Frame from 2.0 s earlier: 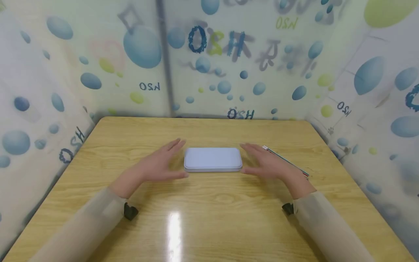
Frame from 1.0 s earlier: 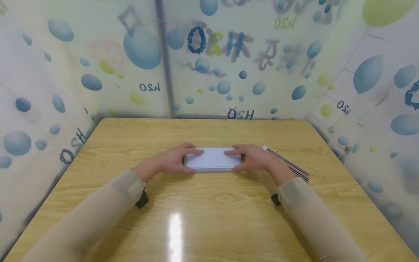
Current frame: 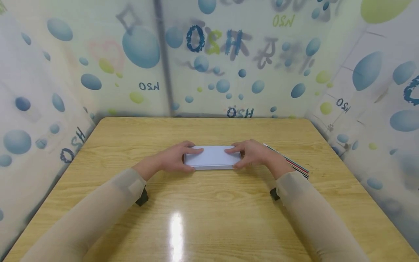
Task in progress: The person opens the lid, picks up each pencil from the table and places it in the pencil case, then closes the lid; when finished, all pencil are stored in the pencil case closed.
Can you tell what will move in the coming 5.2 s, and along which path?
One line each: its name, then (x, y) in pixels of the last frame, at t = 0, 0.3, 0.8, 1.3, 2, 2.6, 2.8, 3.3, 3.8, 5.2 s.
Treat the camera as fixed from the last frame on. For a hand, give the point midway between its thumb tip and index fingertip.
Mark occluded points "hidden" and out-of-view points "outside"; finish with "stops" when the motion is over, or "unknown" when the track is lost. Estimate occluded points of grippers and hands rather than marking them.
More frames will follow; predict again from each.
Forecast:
pale blue pencil case: (213, 157) (213, 157) (213, 157) (212, 158) (213, 158) (213, 158) (213, 158) (213, 156) (213, 152) (212, 148)
left hand: (195, 160) (195, 160) (195, 160) (189, 162) (187, 154) (187, 150) (187, 148) (187, 144) (187, 134) (187, 130)
right hand: (225, 159) (226, 159) (226, 159) (226, 160) (239, 158) (232, 163) stops

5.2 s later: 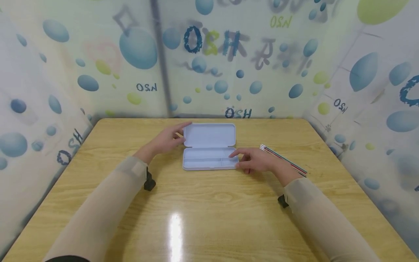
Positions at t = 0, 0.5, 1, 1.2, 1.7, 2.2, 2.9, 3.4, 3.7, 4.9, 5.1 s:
left hand: (185, 131) (184, 132) (183, 134) (183, 135) (183, 145) (184, 157) stops
right hand: (230, 163) (230, 162) (230, 162) (229, 162) (230, 162) (229, 163) (232, 161) (264, 152) (276, 153) (280, 155) (280, 154)

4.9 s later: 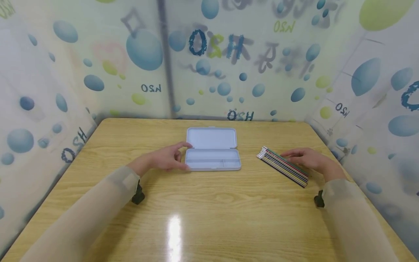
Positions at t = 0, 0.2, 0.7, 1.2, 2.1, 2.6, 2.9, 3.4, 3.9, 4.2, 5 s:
green pencil: (286, 160) (286, 159) (287, 159) (288, 158) (283, 147) (270, 146) (260, 147) (245, 148) (233, 150) (226, 150) (214, 156)
right hand: (281, 157) (282, 156) (281, 157) (281, 157) (279, 146) (267, 147) (256, 147) (241, 149) (229, 151) (223, 151) (215, 155)

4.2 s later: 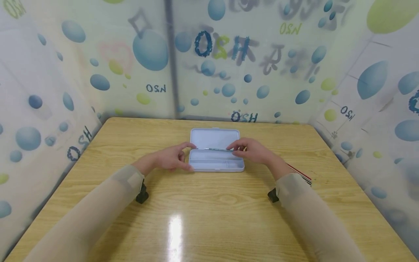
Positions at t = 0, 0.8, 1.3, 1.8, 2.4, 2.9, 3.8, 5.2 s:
green pencil: (230, 151) (218, 157) (216, 158) (215, 160) hidden hidden hidden hidden
right hand: (227, 152) (218, 156) (216, 157) (216, 157) (230, 154) (252, 154) (283, 157) (283, 160)

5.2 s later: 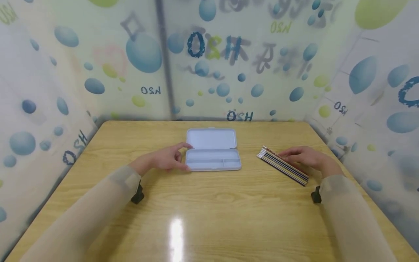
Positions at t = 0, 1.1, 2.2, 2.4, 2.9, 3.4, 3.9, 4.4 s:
red pencil: (285, 160) (285, 159) (287, 151) (283, 146) (264, 145) (244, 147) (228, 150) (217, 154)
right hand: (278, 157) (279, 158) (284, 152) (281, 147) (262, 147) (242, 148) (226, 151) (218, 154)

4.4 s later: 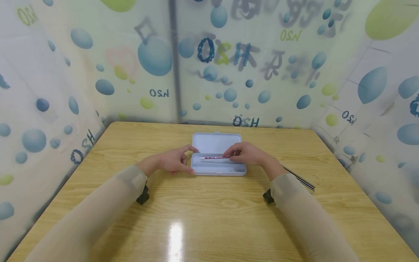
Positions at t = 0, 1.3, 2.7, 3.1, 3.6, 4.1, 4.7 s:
right hand: (224, 158) (217, 161) (272, 164) (284, 165) stops

